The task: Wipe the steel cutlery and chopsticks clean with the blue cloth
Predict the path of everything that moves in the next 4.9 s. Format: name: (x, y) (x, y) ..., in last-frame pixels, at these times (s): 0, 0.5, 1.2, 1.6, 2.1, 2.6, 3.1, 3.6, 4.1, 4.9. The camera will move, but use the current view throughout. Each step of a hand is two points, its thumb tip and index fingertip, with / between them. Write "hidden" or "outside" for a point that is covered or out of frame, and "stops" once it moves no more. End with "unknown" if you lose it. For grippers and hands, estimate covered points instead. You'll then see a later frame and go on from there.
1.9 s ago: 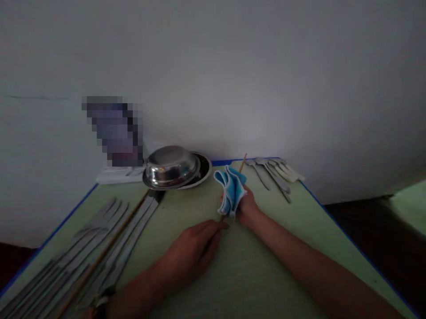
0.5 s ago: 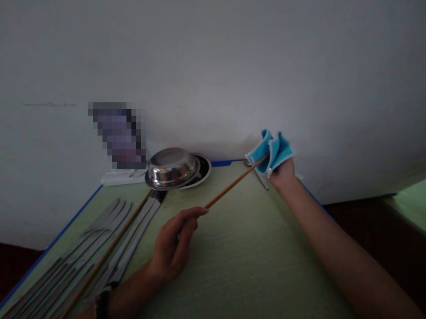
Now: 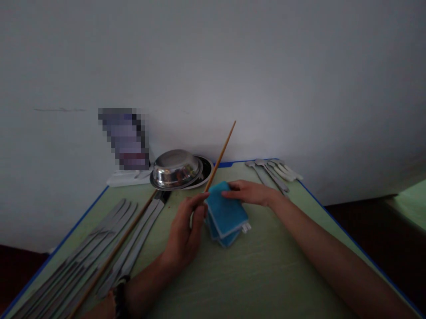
blue cloth with white trim: (226, 214) (223, 226) (225, 223) (225, 223) (225, 223) (215, 229) (215, 224) (203, 224) (192, 223) (194, 223)
wooden chopstick: (219, 160) (250, 163) (257, 187) (256, 185) (255, 183) (261, 190) stops
wooden chopstick: (120, 244) (120, 244) (120, 244) (120, 244) (120, 244) (120, 244) (120, 244) (120, 244) (120, 244) (105, 251)
left hand: (201, 208)/(208, 195) (218, 221)/(225, 205) (218, 223)/(226, 224) (218, 223)/(226, 223) (217, 225)/(225, 222) (210, 225)/(215, 223) (207, 221)/(210, 220) (183, 208)/(185, 209) (142, 212)/(127, 221) (140, 185)/(130, 200)
right hand: (223, 190)/(219, 188) (242, 164)/(246, 172) (251, 185)/(256, 187) unknown

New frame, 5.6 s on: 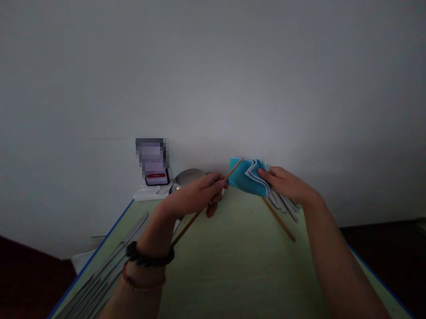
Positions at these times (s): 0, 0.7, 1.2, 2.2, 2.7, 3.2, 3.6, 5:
blue cloth with white trim: (250, 177) (250, 163) (226, 173) (233, 168) (273, 163) (234, 183) (233, 176) hidden
wooden chopstick: (200, 211) (200, 212) (220, 225) (226, 202) (245, 197) (231, 212) (230, 205) (243, 203)
left hand: (227, 184)/(223, 192) (225, 177)/(220, 190) (235, 197)/(240, 204) (235, 191)/(235, 205) (244, 210)/(238, 219) (227, 212)/(233, 212) (225, 213)/(224, 218) (240, 221)/(229, 222)
right hand: (256, 171)/(264, 186) (266, 146)/(255, 155) (236, 162)/(231, 164) (245, 161)/(241, 158) (282, 150)/(273, 156) (245, 174)/(238, 173) (245, 172)/(240, 169) unknown

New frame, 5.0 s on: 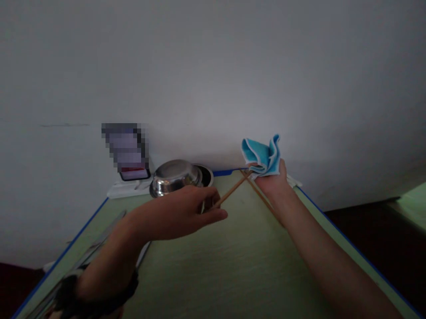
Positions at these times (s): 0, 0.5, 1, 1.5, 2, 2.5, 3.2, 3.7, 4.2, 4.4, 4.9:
blue cloth with white trim: hidden (248, 162) (236, 169) (237, 169) (218, 211) (221, 205) (224, 198) (225, 196) (226, 194) (226, 193) (214, 197)
wooden chopstick: (230, 192) (231, 195) (231, 196) (235, 205) (228, 234) (230, 227) (227, 227) (232, 222) (236, 217) (229, 211) (224, 197)
left hand: (227, 213)/(215, 214) (231, 216)/(215, 219) (234, 210)/(218, 234) (239, 236)/(222, 262) (230, 240)/(229, 251) (231, 238)/(229, 245) (229, 235)/(226, 246) (234, 251)/(228, 248) (234, 251)/(226, 255) (227, 231)/(223, 244) (220, 220)/(219, 239)

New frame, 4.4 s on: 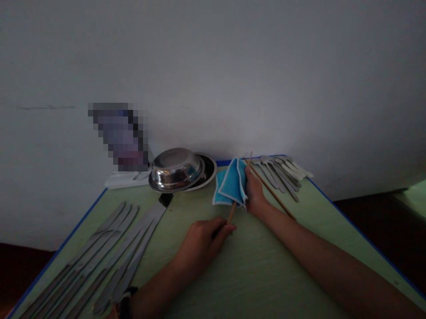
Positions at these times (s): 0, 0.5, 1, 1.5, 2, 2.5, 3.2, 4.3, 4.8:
blue cloth with white trim: (230, 184) (218, 189) (230, 177) (226, 184) (234, 177) (229, 180) (219, 186) (218, 189) (217, 190)
wooden chopstick: (234, 205) (228, 189) (236, 207) (234, 205) (238, 207) (233, 204) (230, 194) stops
left hand: (232, 226)/(227, 239) (224, 214)/(223, 235) (234, 243)/(223, 260) (236, 236)/(241, 227) (241, 253)/(236, 262) (235, 231)/(220, 227) (228, 220)/(224, 236) (232, 225)/(226, 237) (229, 221)/(223, 240)
right hand: (246, 166)/(237, 171) (223, 189)/(218, 183) (238, 171)/(232, 170) (232, 172)/(226, 175) (242, 169)/(235, 170) (236, 171)/(230, 173) (225, 196)/(219, 184) (221, 198)/(217, 183) (221, 196)/(215, 184)

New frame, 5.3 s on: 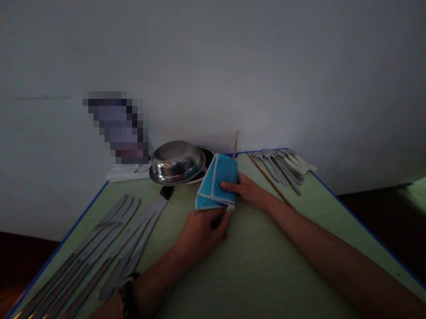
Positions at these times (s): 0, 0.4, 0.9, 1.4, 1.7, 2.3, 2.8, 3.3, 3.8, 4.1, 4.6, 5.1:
blue cloth with white trim: (218, 183) (218, 182) (228, 173) (226, 176) (233, 172) (226, 178) (235, 174) (225, 184) (227, 179) (227, 179) (235, 178) (234, 180)
wooden chopstick: (230, 184) (231, 183) (237, 205) (233, 207) (236, 207) (237, 203) (241, 209) (236, 204) (236, 204) (237, 202) (241, 206) (237, 199)
left hand: (231, 214)/(225, 233) (230, 211)/(225, 231) (236, 243)/(228, 250) (239, 238)/(235, 248) (237, 258)/(227, 265) (244, 247)/(244, 237) (241, 272)/(234, 276) (244, 249)/(240, 252) (241, 243)/(233, 257) (240, 239)/(242, 238) (242, 247)/(243, 250) (242, 243)/(242, 247)
right hand: (222, 185)/(215, 179) (224, 180)/(216, 179) (236, 163)/(228, 165) (232, 165)/(228, 169) (240, 163)/(234, 164) (231, 166)/(226, 170) (243, 160)/(231, 163) (233, 166)/(225, 170) (234, 163)/(226, 167) (235, 164)/(227, 169) (241, 167)/(240, 170) (239, 162)/(233, 168)

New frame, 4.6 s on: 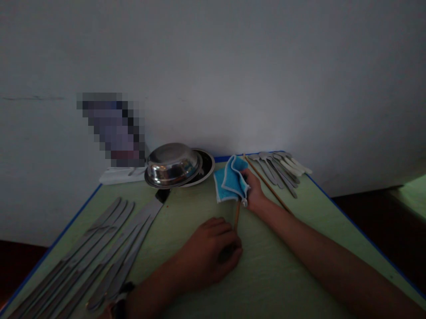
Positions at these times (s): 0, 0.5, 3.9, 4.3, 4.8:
blue cloth with white trim: (232, 181) (230, 183) (239, 186) (225, 190) (227, 188)
wooden chopstick: (238, 210) (234, 203) (227, 217) (225, 220) (226, 222)
left hand: (238, 252)/(239, 255) (238, 247)/(238, 252) (225, 229)/(220, 239) (230, 226)/(224, 235) (227, 234)/(221, 245)
right hand: (238, 171)/(237, 173) (236, 165)/(230, 172) (240, 165)/(233, 175) (236, 166)/(229, 171) (238, 165)/(231, 173)

